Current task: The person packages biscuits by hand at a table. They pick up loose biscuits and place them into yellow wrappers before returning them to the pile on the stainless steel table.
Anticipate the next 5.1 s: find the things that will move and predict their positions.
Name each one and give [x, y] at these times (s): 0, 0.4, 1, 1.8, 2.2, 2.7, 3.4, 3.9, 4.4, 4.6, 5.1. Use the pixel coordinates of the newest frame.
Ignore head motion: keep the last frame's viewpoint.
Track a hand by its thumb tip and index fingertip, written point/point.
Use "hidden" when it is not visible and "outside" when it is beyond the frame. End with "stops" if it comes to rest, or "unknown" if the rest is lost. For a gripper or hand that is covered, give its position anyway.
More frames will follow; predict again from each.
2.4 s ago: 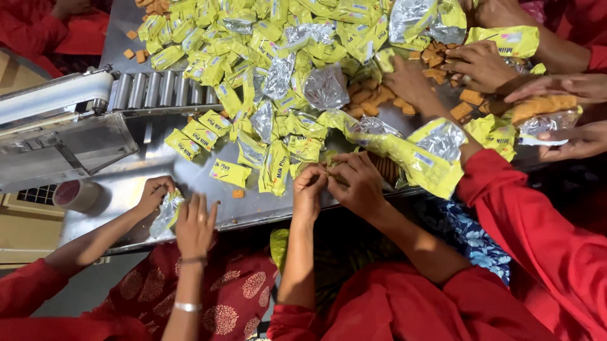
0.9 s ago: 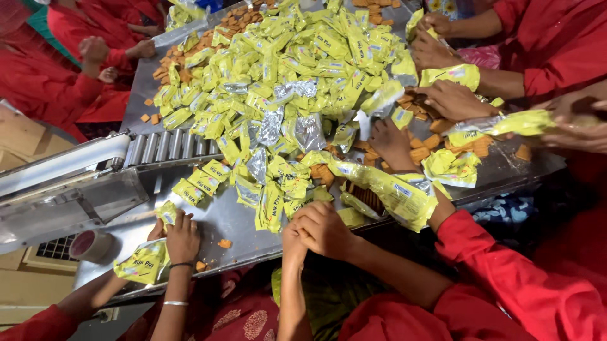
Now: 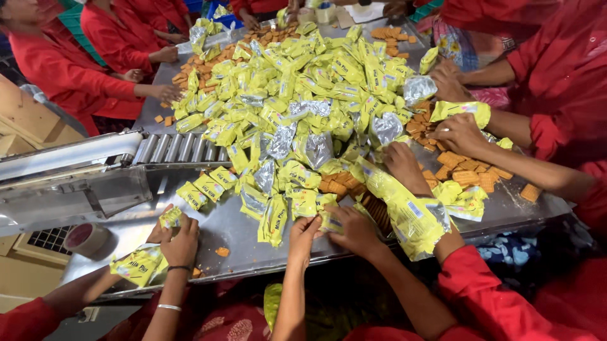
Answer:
yellow biscuit wrapper: [331, 220] [332, 219] [326, 217] [323, 219] stops
left hand: [319, 219]/[321, 218] [319, 222]/[320, 220] [318, 229]/[320, 221] [316, 227]/[319, 220] [316, 224]/[318, 220] [319, 228]/[321, 224] [313, 224]/[312, 223] [318, 226]/[318, 227] [319, 227]/[319, 226] [320, 228]/[320, 228] [323, 230]/[320, 231]
right hand: [330, 235]/[328, 209] [330, 233]/[327, 207] [330, 232]/[327, 207] [328, 231]/[323, 209] [329, 232]/[322, 209] [333, 229]/[322, 211] [324, 234]/[326, 215] [323, 227]/[322, 221] stops

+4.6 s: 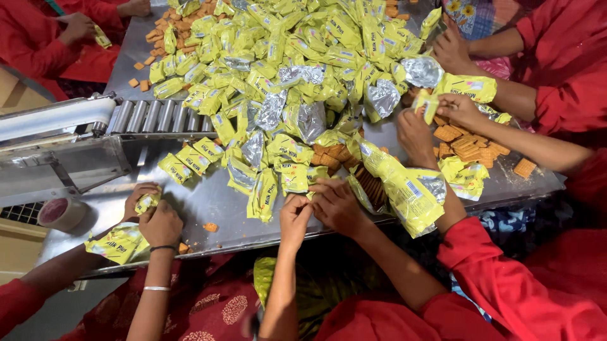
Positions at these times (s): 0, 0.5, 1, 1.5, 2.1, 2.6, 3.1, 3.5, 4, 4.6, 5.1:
yellow biscuit wrapper: [312, 194] [312, 197] [326, 189] [315, 199] [313, 197] [319, 197] [323, 192] [322, 188] [319, 194] [325, 196] [320, 192]
left hand: [310, 205]/[311, 205] [314, 207]/[310, 209] [324, 211]/[312, 194] [326, 210]/[313, 186] [320, 204]/[312, 184] [313, 198]/[318, 187] [319, 204]/[315, 187] [321, 206]/[312, 183] [312, 202]/[310, 188] [311, 203]/[310, 191] [314, 206]/[306, 187]
right hand: [312, 204]/[316, 199] [316, 203]/[318, 200] [339, 184]/[338, 183] [322, 200]/[330, 195] [324, 200]/[319, 203] [327, 201]/[321, 201] [324, 196]/[328, 198] [323, 200]/[332, 209] [323, 207]/[327, 217] [327, 207]/[329, 217] [318, 213]/[324, 216]

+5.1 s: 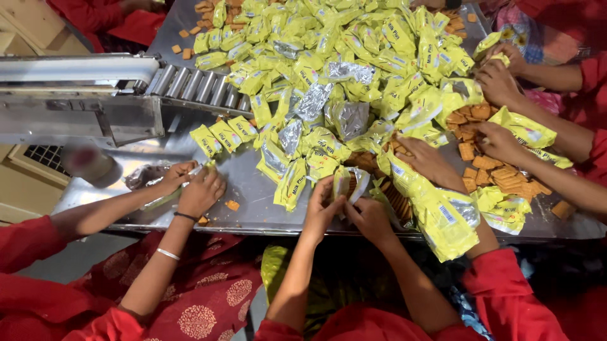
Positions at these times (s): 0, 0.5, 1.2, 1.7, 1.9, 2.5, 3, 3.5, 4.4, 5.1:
yellow biscuit wrapper: [350, 184] [347, 187] [350, 197] [355, 181] [359, 181] [357, 182] [352, 181] [341, 176] [350, 184] [350, 180]
stack of orange biscuits: [350, 186] [341, 189] [344, 198] [350, 186] [351, 195] [351, 199] [342, 193] [335, 191] [340, 199] [341, 196]
left hand: [343, 197]/[337, 177] [340, 187]/[336, 177] [334, 187]/[337, 180] [353, 206]/[339, 177] [354, 213]/[347, 177] [362, 217]/[344, 176] [348, 205]/[333, 176] [346, 204]/[326, 171] [349, 213]/[338, 181] [348, 207]/[335, 184]
right hand: [345, 204]/[348, 209] [344, 208]/[352, 215] [354, 203]/[352, 211] [355, 195]/[351, 193] [357, 200]/[354, 198] [363, 199]/[362, 198] [353, 206]/[364, 198] [349, 191]/[356, 192] [359, 191]/[362, 192] [361, 188]/[365, 189]

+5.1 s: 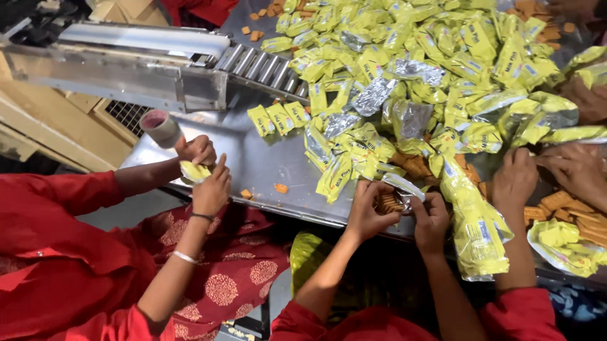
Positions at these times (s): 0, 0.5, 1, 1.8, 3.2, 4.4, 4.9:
yellow biscuit wrapper: [404, 189] [404, 188] [401, 193] [402, 187] [390, 186] [406, 193] [405, 192]
stack of orange biscuits: [391, 203] [386, 196] [381, 194] [386, 193] [377, 192] [375, 199] [373, 202]
left hand: [397, 215]/[388, 189] [393, 209]/[383, 185] [382, 204]/[377, 179] [394, 210]/[382, 173] [392, 209]/[375, 177] [363, 195]/[375, 181] [359, 189]/[375, 180]
right hand: [414, 198]/[417, 201] [414, 196]/[416, 198] [409, 199]/[415, 201] [398, 206]/[399, 191] [397, 206]/[396, 200] [420, 199]/[421, 195] [423, 200]/[424, 192]

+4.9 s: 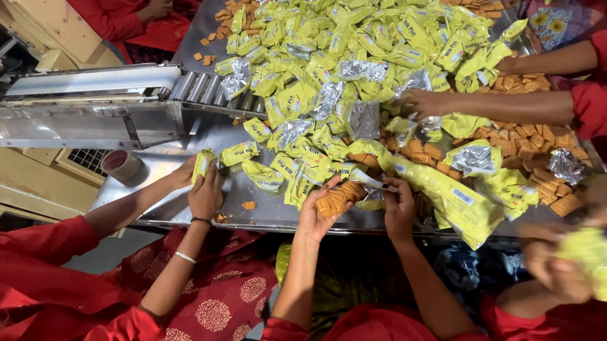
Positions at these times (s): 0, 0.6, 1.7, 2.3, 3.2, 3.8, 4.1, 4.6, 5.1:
yellow biscuit wrapper: [368, 184] [357, 194] [351, 193] [351, 201] [365, 189] [359, 201] [359, 202] [377, 185] [376, 186]
stack of orange biscuits: [340, 199] [331, 200] [326, 207] [322, 206] [335, 205] [339, 220] [338, 218] [341, 206] [344, 208]
left hand: [324, 189]/[338, 178] [325, 186]/[339, 177] [320, 186]/[335, 178] [317, 183]/[329, 184] [327, 187]/[341, 182] [345, 205]/[347, 192] [343, 199]/[347, 192] stops
right hand: [385, 188]/[385, 180] [373, 207]/[359, 195] [357, 207]/[354, 178] [355, 206]/[354, 188] [369, 195]/[365, 181] [358, 202]/[365, 192] [359, 201]/[365, 193] [375, 191]/[379, 187] [376, 195]/[379, 189]

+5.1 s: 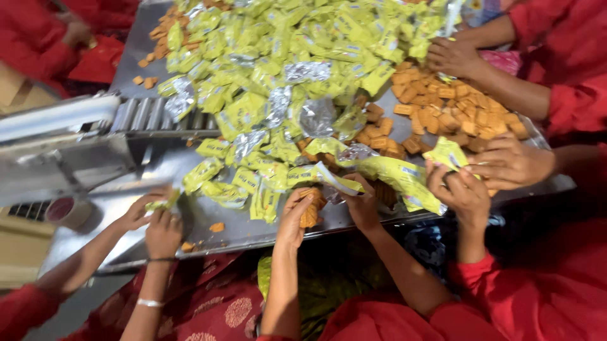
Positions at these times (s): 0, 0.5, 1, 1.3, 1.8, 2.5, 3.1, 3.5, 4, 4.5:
yellow biscuit wrapper: [337, 181] [352, 181] [348, 196] [345, 194] [347, 194] [293, 195] [290, 193] [288, 192] [276, 211] [276, 211]
stack of orange biscuits: [311, 208] [321, 209] [320, 218] [326, 218] [323, 209] [260, 249] outside hidden hidden hidden
left hand: [309, 197]/[312, 191] [323, 199]/[327, 193] [322, 200]/[327, 196] [325, 198]/[328, 191] [329, 198]/[329, 192] [270, 245]/[252, 241] outside [160, 240]/[155, 230] [270, 230]/[267, 224] [263, 201]/[256, 198]
right hand: [339, 190]/[341, 184] [354, 190]/[357, 181] [350, 198]/[351, 188] [350, 199]/[352, 188] [351, 197]/[349, 185] [305, 206]/[304, 200] [277, 201]/[281, 191] [291, 202]/[291, 182] [297, 211]/[287, 204] [316, 197]/[313, 190]

